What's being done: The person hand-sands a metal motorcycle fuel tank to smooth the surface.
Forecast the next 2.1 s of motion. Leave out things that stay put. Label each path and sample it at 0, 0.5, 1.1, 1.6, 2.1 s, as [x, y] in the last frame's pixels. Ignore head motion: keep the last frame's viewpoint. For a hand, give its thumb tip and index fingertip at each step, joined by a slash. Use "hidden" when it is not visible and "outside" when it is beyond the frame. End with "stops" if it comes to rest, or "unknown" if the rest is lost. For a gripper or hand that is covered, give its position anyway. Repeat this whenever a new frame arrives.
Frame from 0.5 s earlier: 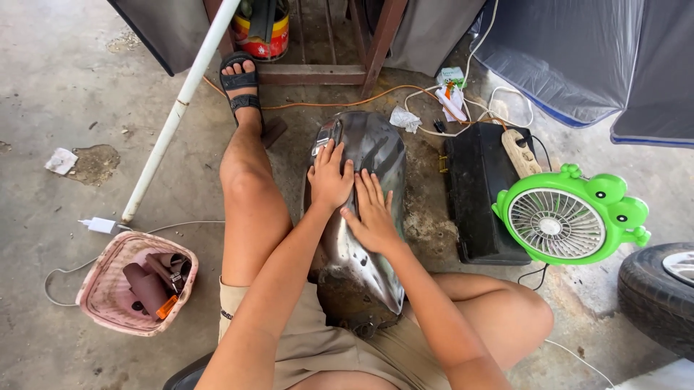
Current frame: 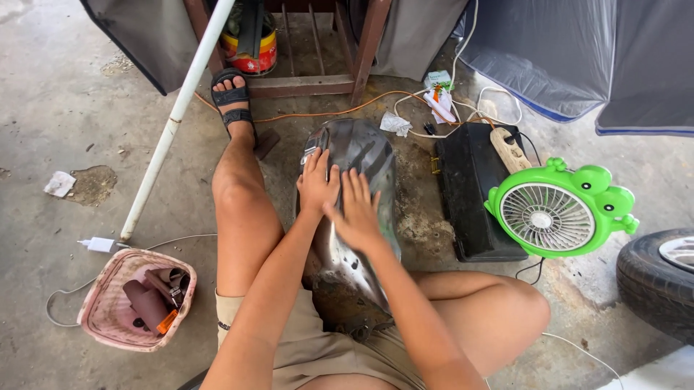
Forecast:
right hand: [325, 202]/[343, 174] [344, 158]/[360, 147] [343, 149]/[361, 141] [341, 178]/[355, 161] [333, 215]/[352, 189]

